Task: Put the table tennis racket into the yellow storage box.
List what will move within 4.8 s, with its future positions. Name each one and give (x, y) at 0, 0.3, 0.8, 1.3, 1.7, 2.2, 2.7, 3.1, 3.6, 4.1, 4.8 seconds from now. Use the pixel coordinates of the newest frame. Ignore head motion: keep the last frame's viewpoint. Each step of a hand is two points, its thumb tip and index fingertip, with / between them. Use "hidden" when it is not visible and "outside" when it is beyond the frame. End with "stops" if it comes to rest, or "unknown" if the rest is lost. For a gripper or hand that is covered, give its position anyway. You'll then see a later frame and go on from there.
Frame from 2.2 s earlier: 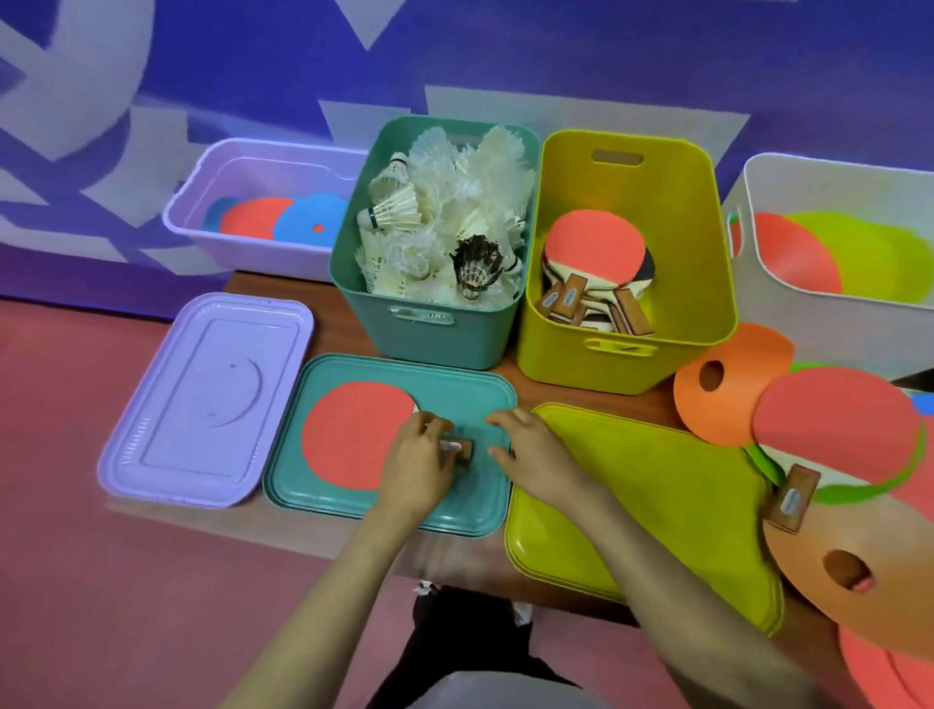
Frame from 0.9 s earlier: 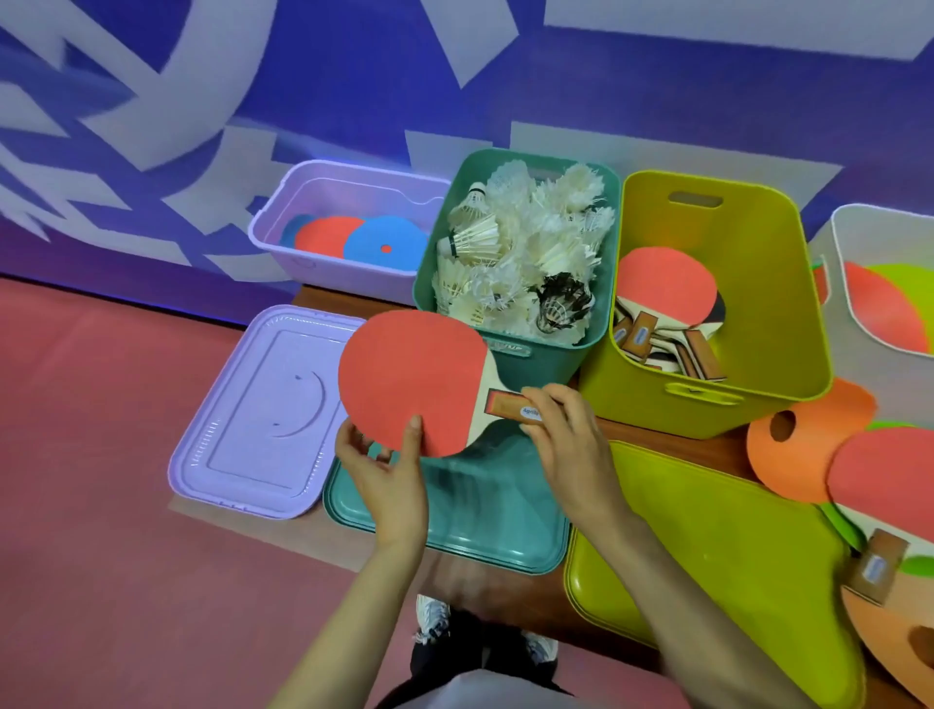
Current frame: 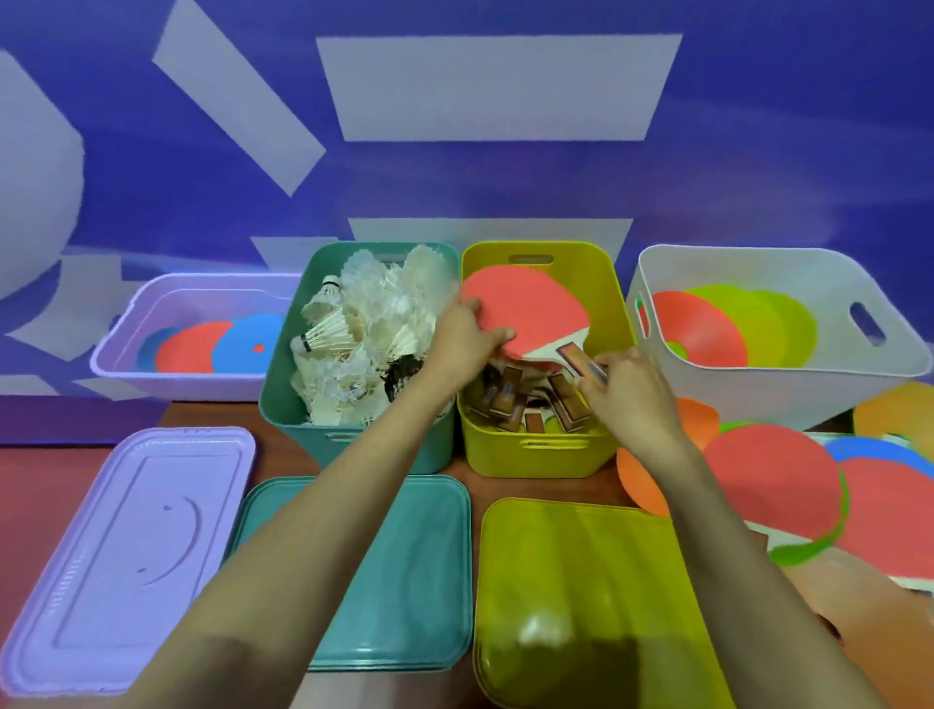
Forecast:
red table tennis racket: (531, 316) (537, 316) (525, 337) (537, 343) stops
red table tennis racket: (771, 487) (771, 487) (771, 487) (771, 487) (771, 487) (771, 487) (756, 481) (755, 479) (738, 402) (745, 436) (787, 495)
left hand: (512, 330)/(485, 309) (532, 342)/(522, 328) (513, 383)/(512, 390) (530, 395)/(533, 373) (609, 517)/(610, 488) (720, 565)/(705, 538) (780, 578)/(755, 581) (779, 584)/(749, 572) (765, 535)/(736, 503) (774, 562)/(742, 527) (803, 611)/(779, 573)
right hand: (582, 376)/(598, 368) (583, 343)/(596, 349) (546, 393)/(560, 388) (581, 383)/(586, 353) (662, 510)/(674, 480) (798, 550)/(815, 520) (817, 532)/(822, 498) (835, 535)/(839, 499) (827, 474)/(884, 420) (844, 492)/(844, 457) (929, 614)/outside

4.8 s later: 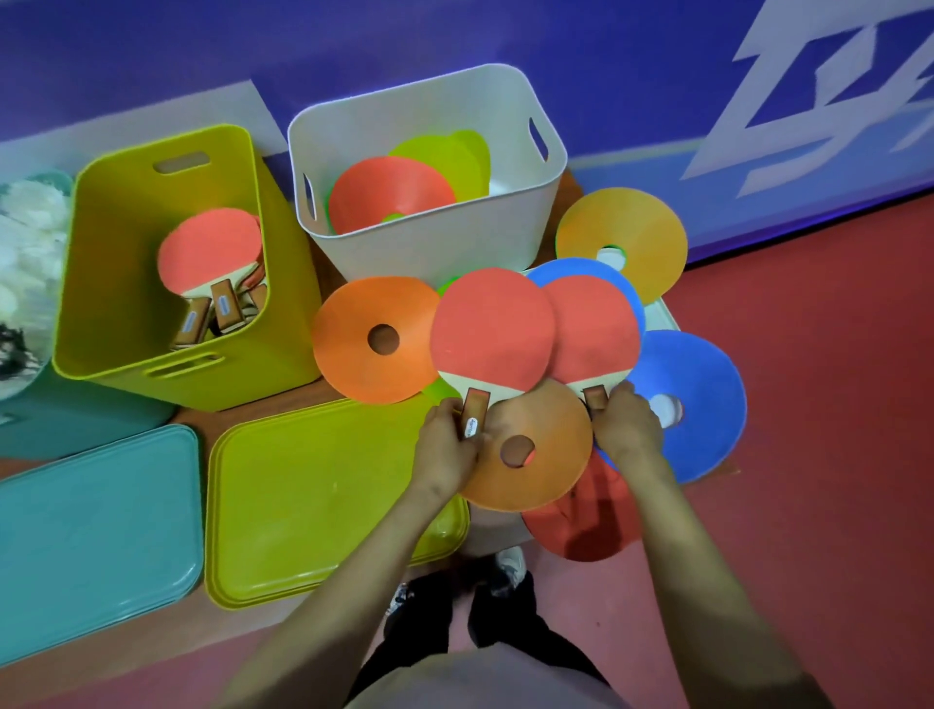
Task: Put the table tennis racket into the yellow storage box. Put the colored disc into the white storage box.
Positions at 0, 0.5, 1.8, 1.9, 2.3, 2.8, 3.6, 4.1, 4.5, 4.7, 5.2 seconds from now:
red table tennis racket: (492, 338) (475, 328) (116, 213) (105, 229) (187, 249) (181, 277) (204, 280) stops
red table tennis racket: (591, 335) (562, 317) (226, 136) (210, 128) (153, 152) (196, 233) (206, 239) stops
orange disc cone: (381, 339) (381, 339) (381, 339) (381, 339) (381, 339) (381, 339) (382, 340) (404, 341) (408, 353) (401, 329) (418, 170)
red disc cone: hidden hidden hidden hidden hidden hidden hidden hidden (352, 324) (317, 332) (296, 206)
left hand: (486, 439)/(470, 412) (475, 438)/(449, 404) (146, 322)/(128, 329) (121, 322)/(105, 336) (171, 295)/(164, 310) (141, 305)/(145, 301) (353, 393)/(328, 352) (352, 371)/(342, 363) (332, 358)/(323, 362) (326, 345)/(317, 353) (246, 248)/(238, 233)
right hand: (598, 403)/(619, 402) (607, 391)/(613, 371) (282, 216)/(290, 174) (262, 202)/(271, 165) (180, 195)/(190, 164) (213, 254)/(232, 230) (449, 327)/(471, 285) (488, 343)/(498, 305) (456, 309)/(472, 272) (450, 284)/(453, 277) (488, 163)/(487, 150)

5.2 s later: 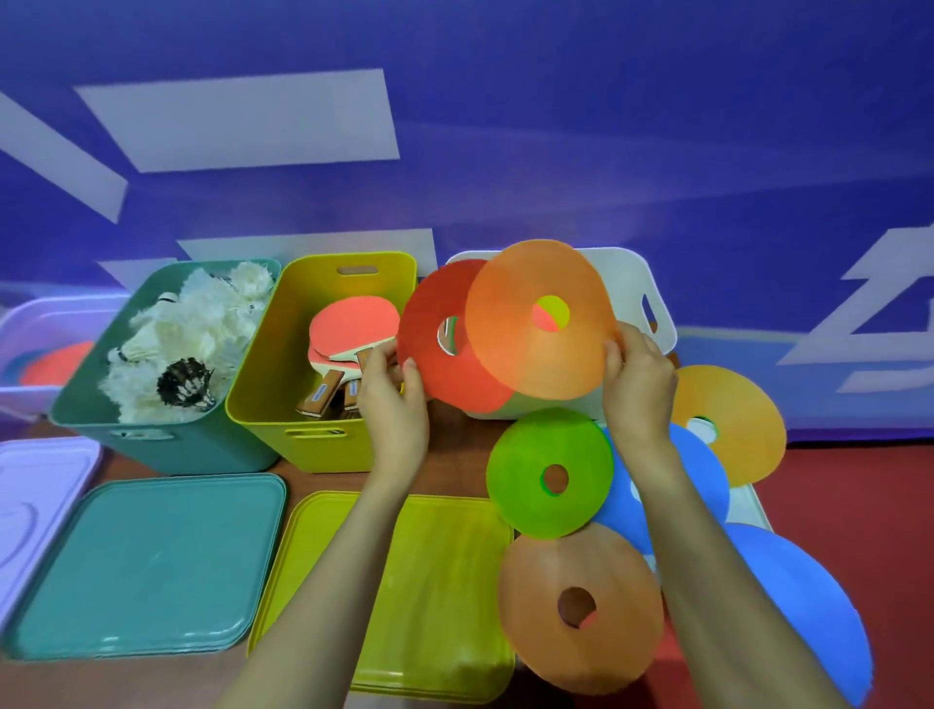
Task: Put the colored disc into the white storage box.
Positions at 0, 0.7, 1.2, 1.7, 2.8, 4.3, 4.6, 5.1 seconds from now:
orange disc cone: (543, 319) (568, 319) (606, 327) stops
red disc cone: (452, 336) (468, 270) (520, 321) stops
yellow-green disc cone: (550, 474) (550, 474) (550, 474) (552, 467) (533, 404) hidden hidden (552, 350)
green disc cone: hidden hidden hidden hidden (470, 449) (513, 296) (535, 299) (556, 331)
left hand: (407, 360)/(404, 347) (429, 307)/(423, 284) (486, 323)/(475, 300) (509, 460)/(515, 432) (463, 424)/(437, 442) (465, 308)/(467, 279) (495, 313)/(486, 290) (545, 365)/(551, 352)
right hand: (614, 338)/(614, 326) (597, 330)/(626, 290) (570, 324)/(584, 298) (596, 435)/(608, 411) (617, 397)/(613, 397) (577, 302)/(578, 286) (570, 320)/(581, 311) (646, 360)/(647, 340)

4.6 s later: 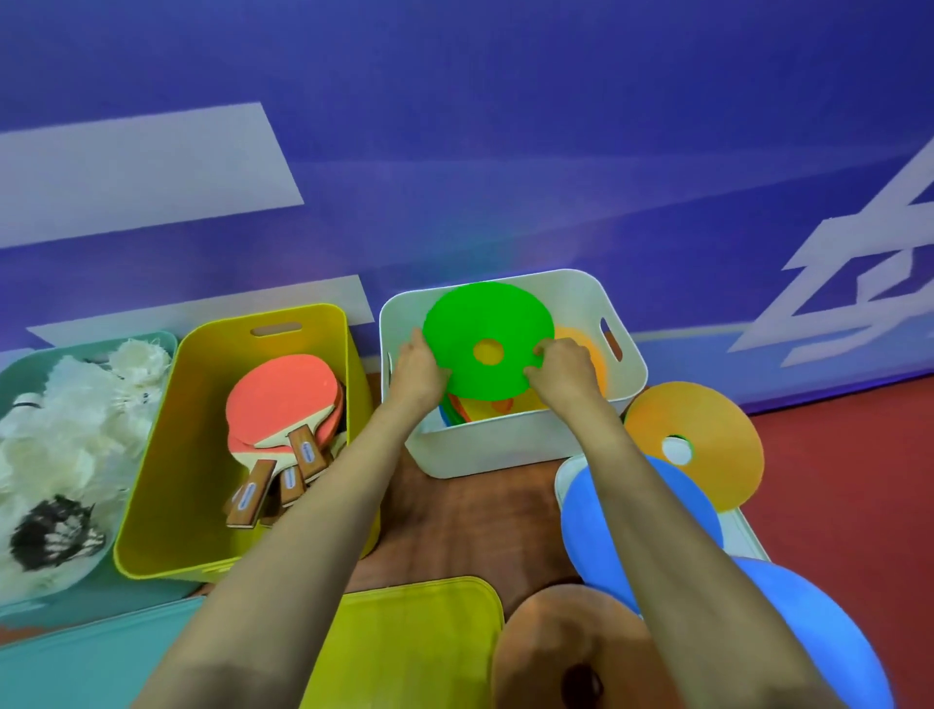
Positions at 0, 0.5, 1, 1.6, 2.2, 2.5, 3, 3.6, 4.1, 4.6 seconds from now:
green disc cone: (489, 342) (516, 375) (516, 375) (516, 375) (516, 375) (516, 375) (516, 375) hidden hidden hidden
orange disc cone: (581, 670) (581, 670) (582, 689) (555, 653) (520, 592) (512, 534) (503, 384) (577, 353) stops
blue disc cone: hidden hidden hidden (512, 566) (451, 650) (479, 622) (396, 400) (461, 350) (505, 368) (516, 369)
red disc cone: hidden hidden hidden (482, 584) (432, 563) (412, 519) (330, 395) (402, 325) (442, 317) (471, 336)
left hand: (446, 368)/(433, 340) (514, 433)/(518, 414) (529, 633)/(531, 588) (493, 620)/(485, 613) (448, 595)/(442, 586) (418, 548)/(421, 552) (332, 450)/(328, 454) (396, 373)/(375, 377) (403, 345)/(401, 336) (462, 384)/(455, 361)
right hand: (532, 364)/(540, 350) (623, 410)/(620, 386) (634, 609)/(640, 579) (613, 602)/(616, 597) (571, 537)/(573, 530) (575, 478)/(568, 473) (599, 359)/(592, 350) (520, 333)/(532, 305) (519, 356)/(530, 335) (549, 382)/(552, 353)

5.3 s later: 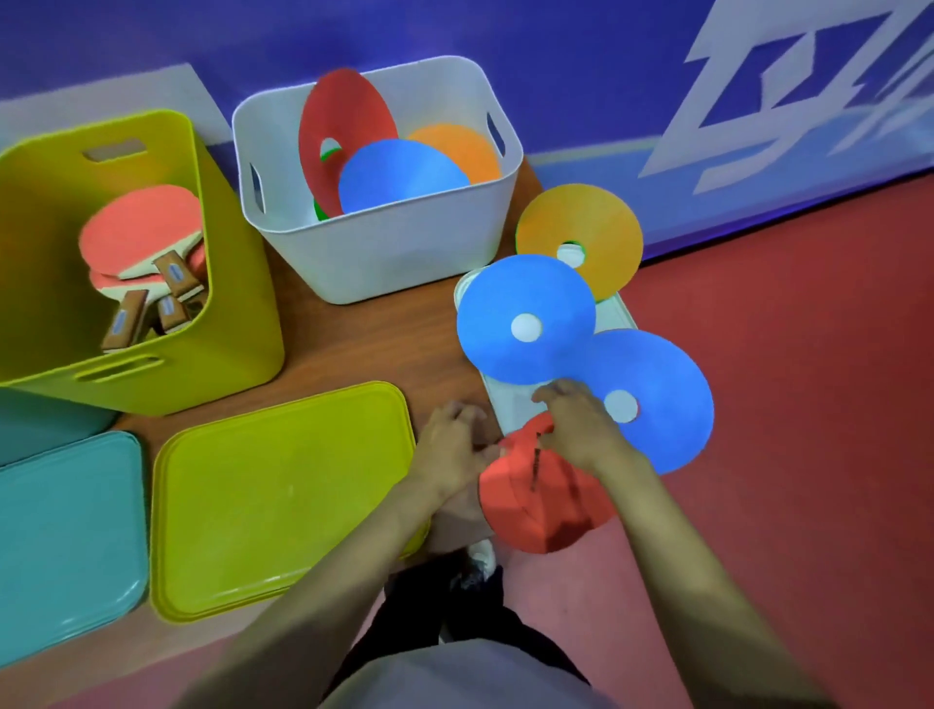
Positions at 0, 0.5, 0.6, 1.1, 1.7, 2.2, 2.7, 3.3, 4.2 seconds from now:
flat red disc with lettering: (550, 487) (542, 490) (543, 490) (484, 433) (356, 393) (111, 447) outside outside outside
flat red disc: (511, 500) (520, 507) (520, 506) (452, 449) (277, 452) outside outside outside outside
left hand: (504, 451)/(482, 416) (514, 472)/(489, 449) (515, 470)/(501, 454) (453, 411)/(456, 403) (253, 429)/(277, 396) outside outside outside outside
right hand: (549, 430)/(534, 392) (551, 441)/(530, 402) (549, 443)/(530, 406) (509, 397)/(504, 373) (364, 371)/(359, 367) (43, 429)/(39, 425) outside outside outside

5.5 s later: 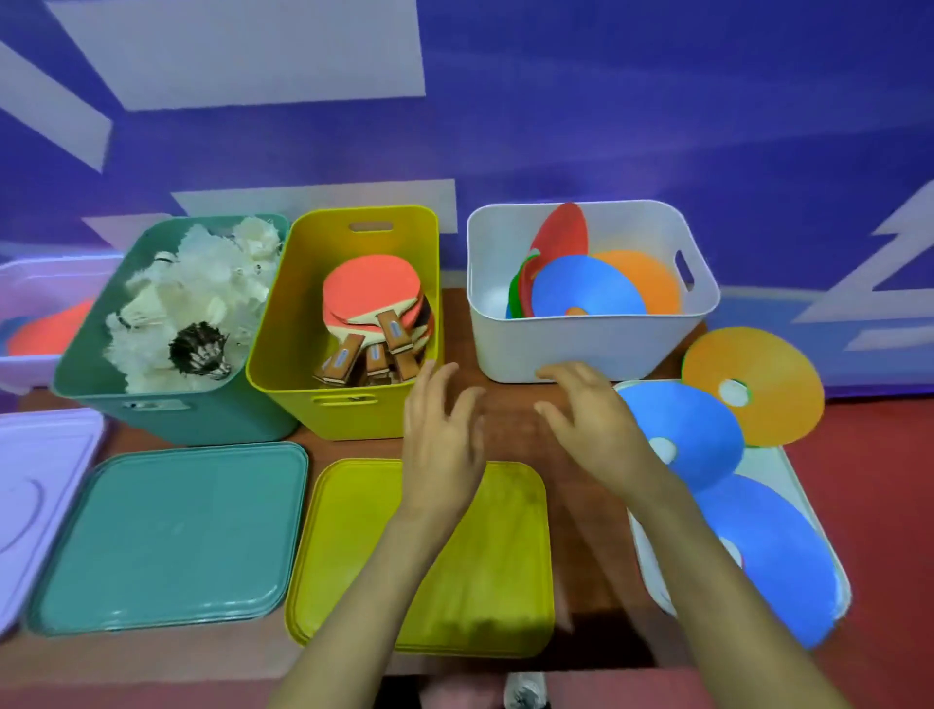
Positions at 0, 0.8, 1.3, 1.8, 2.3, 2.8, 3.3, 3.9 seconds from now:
blue disc cone: (674, 439) (658, 438) (592, 425) (579, 379) (613, 250) (611, 281) (641, 288) (641, 288)
yellow-green disc cone: hidden hidden (511, 451) (503, 426) (480, 335) (544, 256) (577, 288) (577, 288)
left hand: (476, 418)/(477, 397) (630, 474)/(630, 468) (555, 477)/(542, 473) (490, 447)/(489, 457) (450, 377)/(423, 367) (513, 282)/(508, 254) (535, 286)/(528, 254) (667, 424)/(658, 402)
right hand: (539, 403)/(538, 371) (724, 463)/(739, 453) (662, 462)/(683, 475) (687, 405)/(669, 420) (698, 279)/(694, 297) (626, 276)/(626, 256) (605, 281)/(604, 268) (744, 396)/(742, 378)

